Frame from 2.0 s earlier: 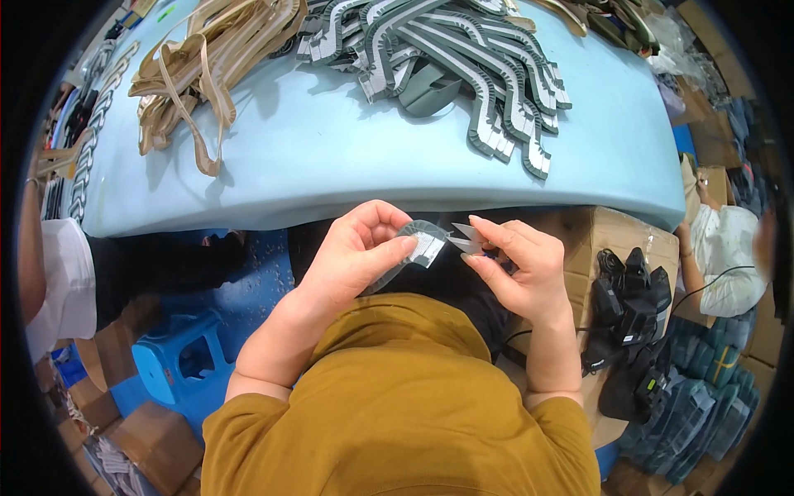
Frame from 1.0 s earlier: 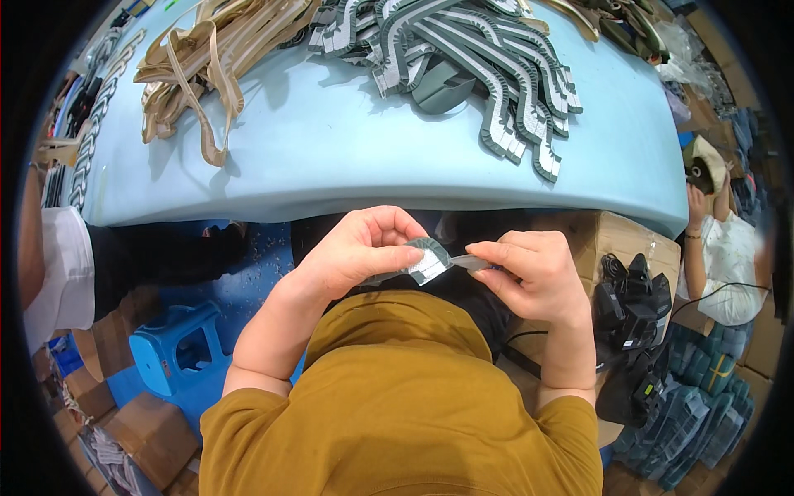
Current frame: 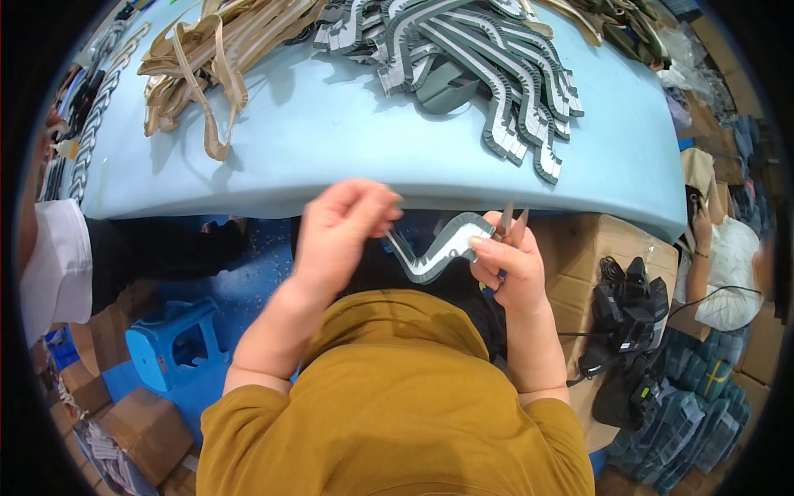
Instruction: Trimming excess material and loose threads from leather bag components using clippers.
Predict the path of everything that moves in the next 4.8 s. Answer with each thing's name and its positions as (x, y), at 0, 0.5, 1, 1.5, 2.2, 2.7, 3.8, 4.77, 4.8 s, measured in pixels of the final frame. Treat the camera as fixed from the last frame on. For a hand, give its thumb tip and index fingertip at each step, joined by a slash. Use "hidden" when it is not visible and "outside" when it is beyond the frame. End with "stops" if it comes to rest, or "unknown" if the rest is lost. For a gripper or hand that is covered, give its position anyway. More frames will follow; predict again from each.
metal thread clippers: (509, 232) (514, 221) (472, 208) (558, 241) (488, 181) (508, 234) (469, 247) stops
gray and white leather strip: (422, 267) (433, 277) (451, 304) (447, 254) (407, 130) (412, 131) (386, 139) stops
left hand: (380, 193)/(392, 196) (353, 284)/(347, 224) (437, 359)/(466, 348) (440, 225)/(467, 233) (445, 246)/(447, 251) (453, 231)/(459, 228) (417, 248)/(426, 245) (424, 246)/(432, 246) (424, 246)/(432, 246)
right hand: (479, 241)/(481, 240) (492, 240)/(493, 236) (443, 219)/(442, 237) (558, 253)/(511, 214) (466, 185)/(457, 166) (490, 239)/(497, 218) (472, 258)/(469, 233) (473, 250)/(471, 229) (474, 248)/(471, 228)

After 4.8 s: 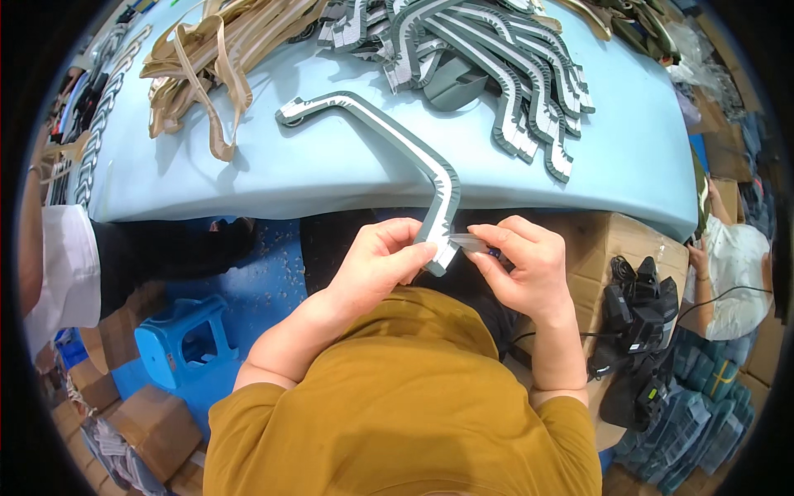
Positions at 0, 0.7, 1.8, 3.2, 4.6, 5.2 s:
metal thread clippers: (475, 244) (467, 271) (452, 245) (485, 238) (476, 256) (480, 244)
gray and white leather strip: (397, 136) (359, 168) (334, 192) (326, 194) (296, 187) hidden
left hand: (431, 248)/(439, 247) (439, 226)/(438, 188) (423, 235)/(429, 198) (413, 236)/(418, 206) (299, 171)/(333, 139) unknown
right hand: (482, 249)/(479, 228) (466, 246)/(463, 241) (470, 255)/(462, 232) (496, 245)/(489, 222) (468, 260)/(486, 269) (470, 248)/(478, 250)

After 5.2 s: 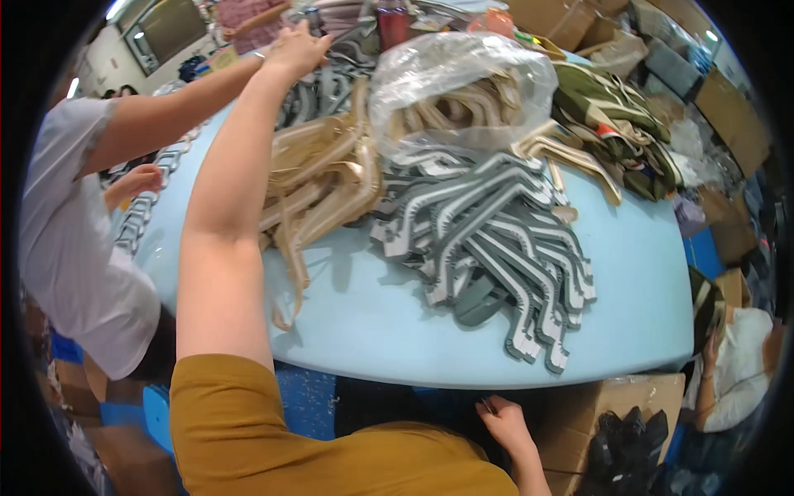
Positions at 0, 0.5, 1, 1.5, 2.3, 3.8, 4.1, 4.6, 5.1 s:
metal thread clippers: (489, 407) (474, 404) (477, 411) (524, 415) (483, 417) (471, 431) (500, 421) (488, 421) (493, 417)
gray and white leather strip: (478, 213) (478, 213) (476, 203) (406, 403) (430, 415) (445, 423) (444, 410) stops
left hand: (329, 38)/(307, 25) (512, 182)/(493, 171) (541, 164)/(535, 133) (443, 411)/(455, 383) (443, 418)/(451, 409) (447, 438)/(453, 426) (447, 424)/(451, 420) (447, 421)/(451, 417) (447, 417)/(447, 419)
right hand: (480, 410)/(487, 411) (467, 404)/(475, 410) (470, 416)/(471, 424) (501, 427)/(501, 401) (485, 427)/(492, 404) (487, 439)/(481, 426) (503, 431)/(510, 412) (492, 429)/(497, 411) (493, 427)/(503, 405)

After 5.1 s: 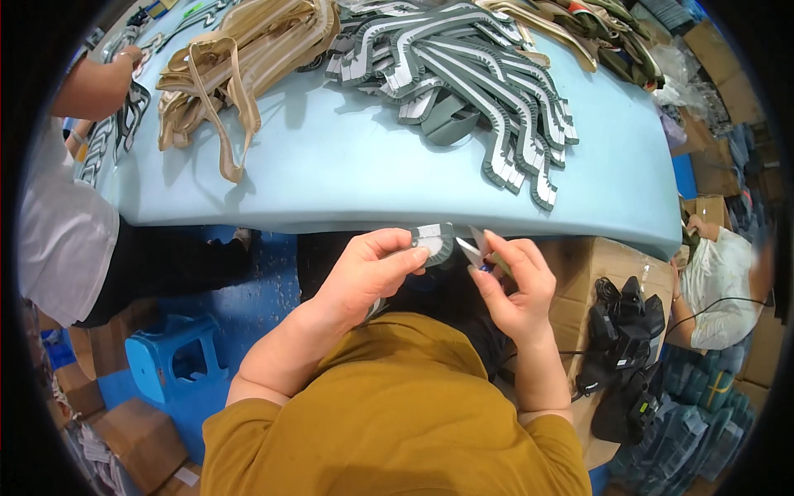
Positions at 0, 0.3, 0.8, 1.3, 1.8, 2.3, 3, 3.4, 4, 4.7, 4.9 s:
metal thread clippers: (480, 254) (478, 261) (476, 275) (479, 277) (501, 249) (487, 268) (483, 271) (477, 273) (479, 273) (461, 280) (500, 283)
gray and white leather strip: (422, 248) (422, 253) (427, 274) (438, 278) (423, 250) (424, 295) (415, 270) (420, 277) (422, 278) (416, 278) (411, 262)
left hand: (423, 251)/(424, 257) (424, 259)/(427, 262) (425, 282)/(435, 277) (436, 284)/(444, 281) (429, 258)/(425, 243) (433, 276)/(438, 263) (421, 276)/(424, 272) (427, 282)/(430, 279) (428, 283)/(432, 283) (423, 264)/(433, 264) (409, 226)/(412, 216)
right hand: (481, 270)/(490, 235) (486, 277)/(483, 241) (489, 294)/(483, 257) (494, 288)/(484, 266) (468, 254)/(464, 243) (464, 282)/(463, 285) (485, 281)/(487, 253) (484, 281)/(482, 260) (487, 277)/(483, 258) (475, 286)/(472, 268) (468, 286)/(483, 258)

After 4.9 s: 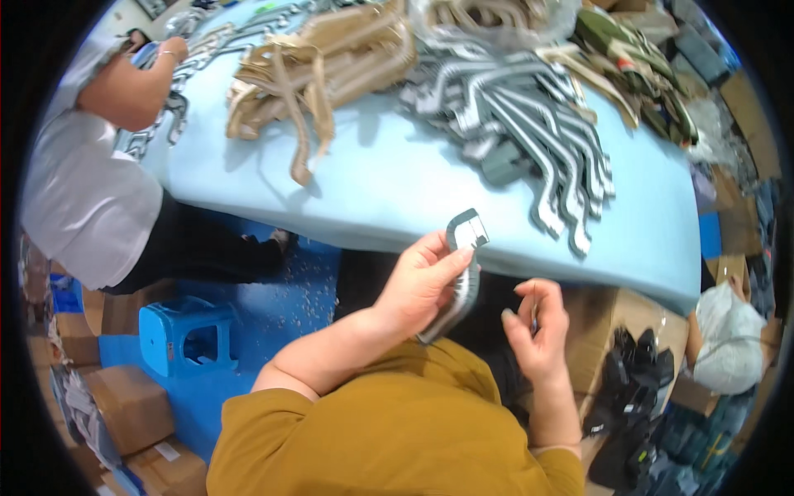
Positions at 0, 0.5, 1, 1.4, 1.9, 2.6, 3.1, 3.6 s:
metal thread clippers: (535, 315) hidden hidden hidden hidden (607, 280) (602, 280) hidden
gray and white leather strip: (462, 285) (569, 285) (584, 280) (582, 289) (595, 293) (596, 270) (592, 271) (600, 281)
bundle of beige leather strips: (323, 64) (323, 64) (347, 60) (351, 68) (324, 5) outside (528, 55) (563, 85)
left hand: (466, 253)/(468, 245) (300, 123)/(274, 60) (341, 81)/(352, 34) (334, 68)/(347, 38) outside unknown
right hand: (506, 315)/(523, 291) (542, 292)/(555, 289) (559, 283)/(568, 285) (560, 288)/(569, 291) (582, 286)/(585, 288) (585, 269)/(584, 272) (581, 271)/(581, 275) (585, 282)/(592, 277)

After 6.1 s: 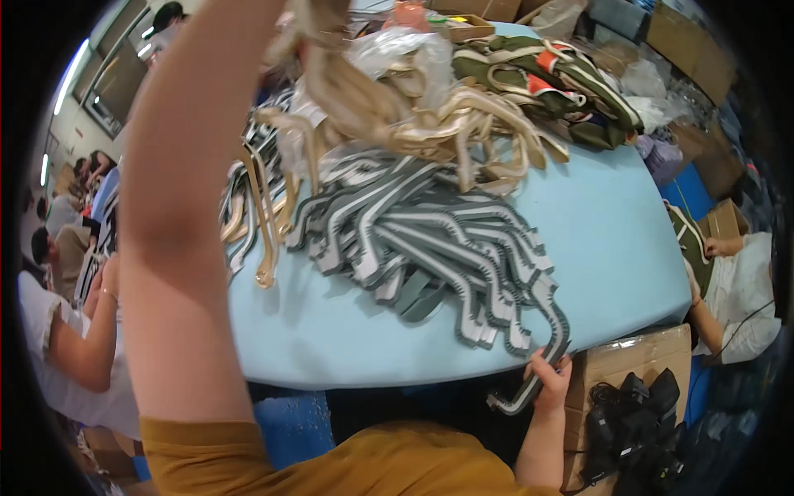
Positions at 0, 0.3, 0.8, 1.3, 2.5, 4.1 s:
metal thread clippers: hidden (555, 360) hidden hidden (586, 345) (560, 362)
gray and white leather strip: (551, 353) (543, 356) (564, 345) (574, 338) (576, 345) (545, 357)
bundle of beige leather strips: (341, 81) (446, 129) stops
small bunch of beige leather strips: hidden (295, 138) (295, 138) (259, 185) (172, 267) (430, 88)
left hand: outside (475, 93)/(449, 63) (332, 271)/(326, 246) (253, 249)/(250, 236) (163, 248)/(165, 241) (476, 36)/(444, 20)
right hand: (534, 359)/(536, 357) (527, 367)/(530, 365) (551, 354)/(553, 346) (567, 334)/(568, 337) (570, 338)/(571, 339) (527, 369)/(529, 366)

